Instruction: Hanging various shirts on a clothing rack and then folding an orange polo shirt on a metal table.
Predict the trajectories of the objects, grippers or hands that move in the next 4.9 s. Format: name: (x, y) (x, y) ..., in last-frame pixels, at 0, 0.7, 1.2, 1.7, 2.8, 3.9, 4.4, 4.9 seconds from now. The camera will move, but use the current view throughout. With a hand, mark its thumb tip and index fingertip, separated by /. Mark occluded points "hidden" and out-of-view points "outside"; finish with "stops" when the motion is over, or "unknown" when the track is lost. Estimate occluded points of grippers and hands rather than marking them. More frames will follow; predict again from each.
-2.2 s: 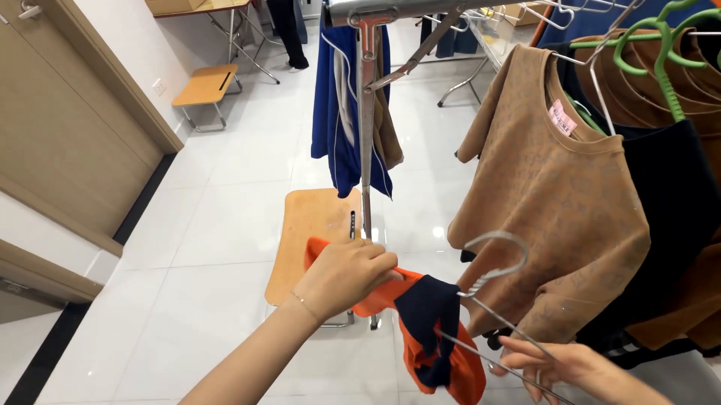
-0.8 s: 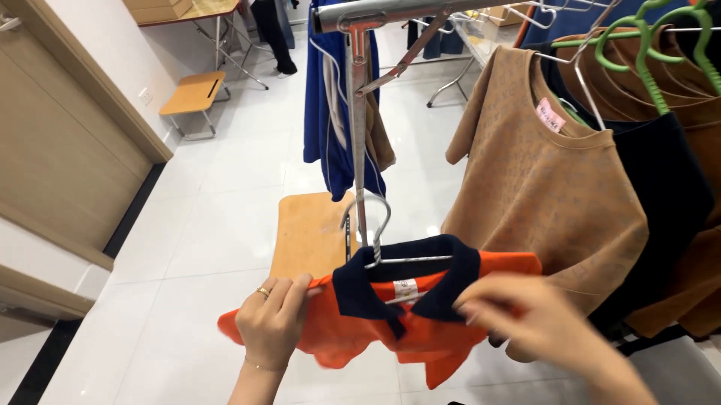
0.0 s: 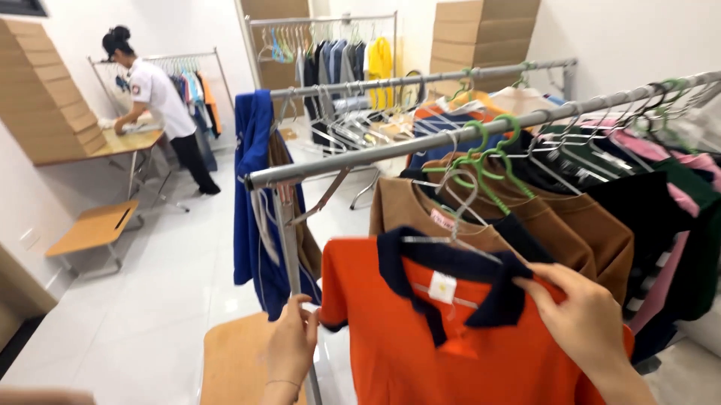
orange polo shirt with navy collar: (451, 343) (416, 292) (407, 291) hidden hidden hidden hidden hidden
silver wire hanger: (453, 245) (403, 198) (392, 197) hidden hidden hidden hidden hidden
left hand: (314, 315)/(311, 304) (372, 305)/(369, 296) (526, 382)/(525, 374) outside outside outside outside outside
right hand: (524, 282)/(527, 269) (467, 255)/(466, 248) outside outside outside outside unknown

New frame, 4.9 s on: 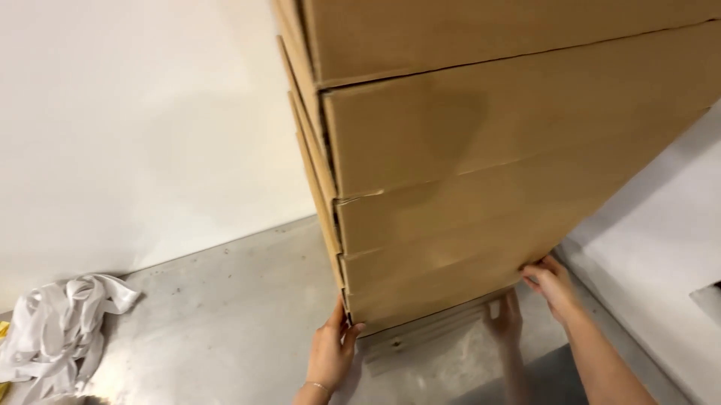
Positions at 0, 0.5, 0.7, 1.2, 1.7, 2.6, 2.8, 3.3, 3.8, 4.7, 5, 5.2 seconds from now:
stack of cardboard boxes: (473, 158) (455, 155) (462, 156) (287, 260) stops
stack of clear plastic bags: outside outside outside outside outside outside outside (206, 368) (191, 300) (158, 307) stops
left hand: (356, 327)/(342, 290) (383, 301)/(362, 273) (387, 300)/(368, 271) (335, 356)/(336, 339) outside outside outside outside (108, 365)/(78, 376) outside outside outside
right hand: (519, 274)/(521, 260) (511, 249)/(513, 244) (510, 254)/(513, 247) (371, 341)/(362, 327) outside outside outside (286, 352)/(290, 346) (256, 285)/(266, 273) (269, 326)/(270, 321) outside/(246, 404) outside

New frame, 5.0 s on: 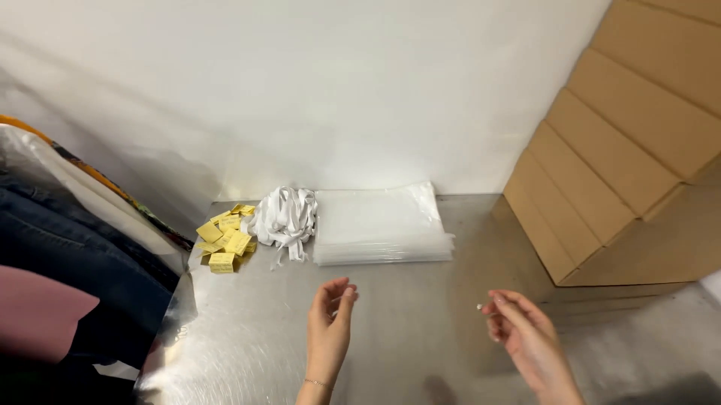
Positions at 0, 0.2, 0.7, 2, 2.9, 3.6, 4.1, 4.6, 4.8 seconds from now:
left hand: (348, 290)/(349, 283) (345, 318)/(347, 309) outside unknown
right hand: (501, 301)/(494, 296) (518, 315)/(510, 310) outside unknown

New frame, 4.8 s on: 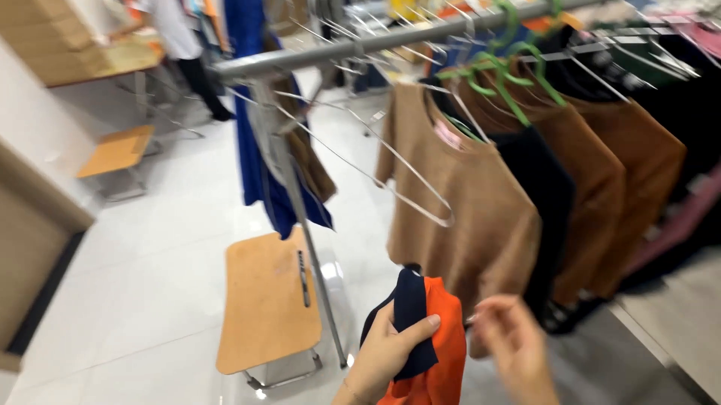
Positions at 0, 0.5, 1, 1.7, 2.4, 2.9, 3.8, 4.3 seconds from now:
orange polo shirt with navy collar: (428, 343) outside outside outside outside outside outside outside
left hand: (438, 317)/(439, 304) outside/(562, 404) outside outside outside outside outside outside
right hand: (486, 311)/(485, 304) outside outside unknown

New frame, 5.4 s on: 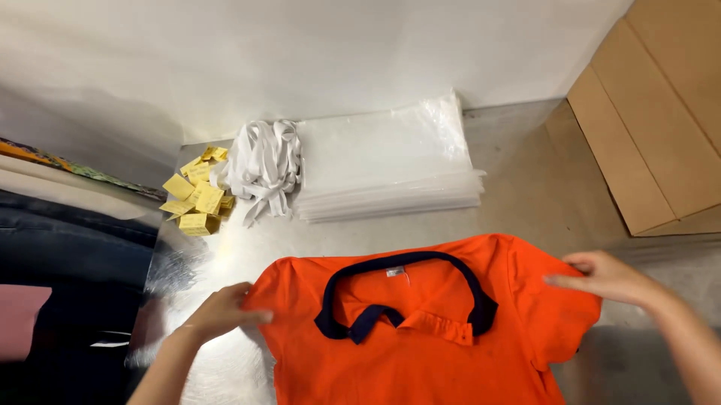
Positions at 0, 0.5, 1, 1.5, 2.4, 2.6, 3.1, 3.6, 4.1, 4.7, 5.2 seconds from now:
orange polo shirt with navy collar: (411, 349) (414, 357) (415, 370) (417, 353) outside outside outside outside (410, 404) outside (428, 399)
left hand: (272, 311)/(256, 308) (216, 310)/(209, 317) (341, 290)/(325, 297) (359, 241)/(353, 241) outside outside outside (248, 355)/(232, 355) (224, 361)/(218, 380) (244, 331)/(245, 328) (344, 332)/(339, 334)
right hand: (545, 278)/(547, 282) (604, 283)/(604, 278) (464, 286)/(480, 282) (432, 244)/(438, 237) outside outside outside (479, 364)/(494, 337) (484, 367)/(497, 343) (573, 331)/(632, 336) (570, 335)/(600, 343)

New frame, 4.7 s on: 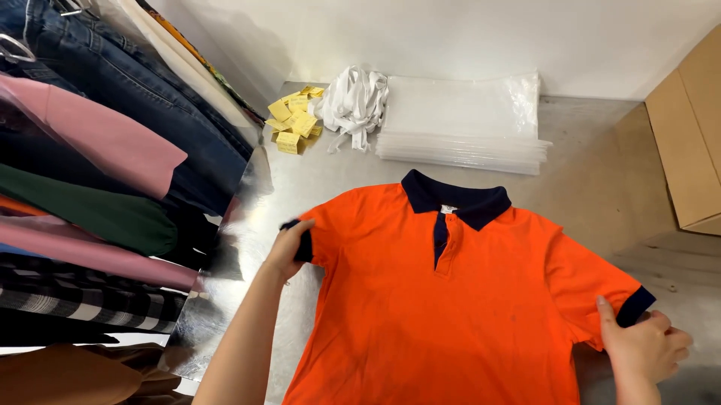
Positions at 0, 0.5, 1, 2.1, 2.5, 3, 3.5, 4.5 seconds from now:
orange polo shirt with navy collar: (445, 315) (455, 314) (454, 306) (435, 296) (436, 293) (433, 331) (430, 352) (423, 392)
left hand: (316, 222)/(314, 223) (398, 241)/(391, 244) (392, 231)/(386, 202) (364, 198)/(356, 194) (337, 209)/(347, 210) (353, 250)/(347, 227) (320, 287)/(338, 288) (330, 341)/(329, 331)
right hand: (600, 298)/(656, 316) (596, 301)/(623, 318) (626, 297)/(629, 293) (535, 223)/(545, 220) (564, 260)/(555, 259) (530, 304)/(527, 272) (553, 339)/(543, 335) (526, 386)/(534, 385)

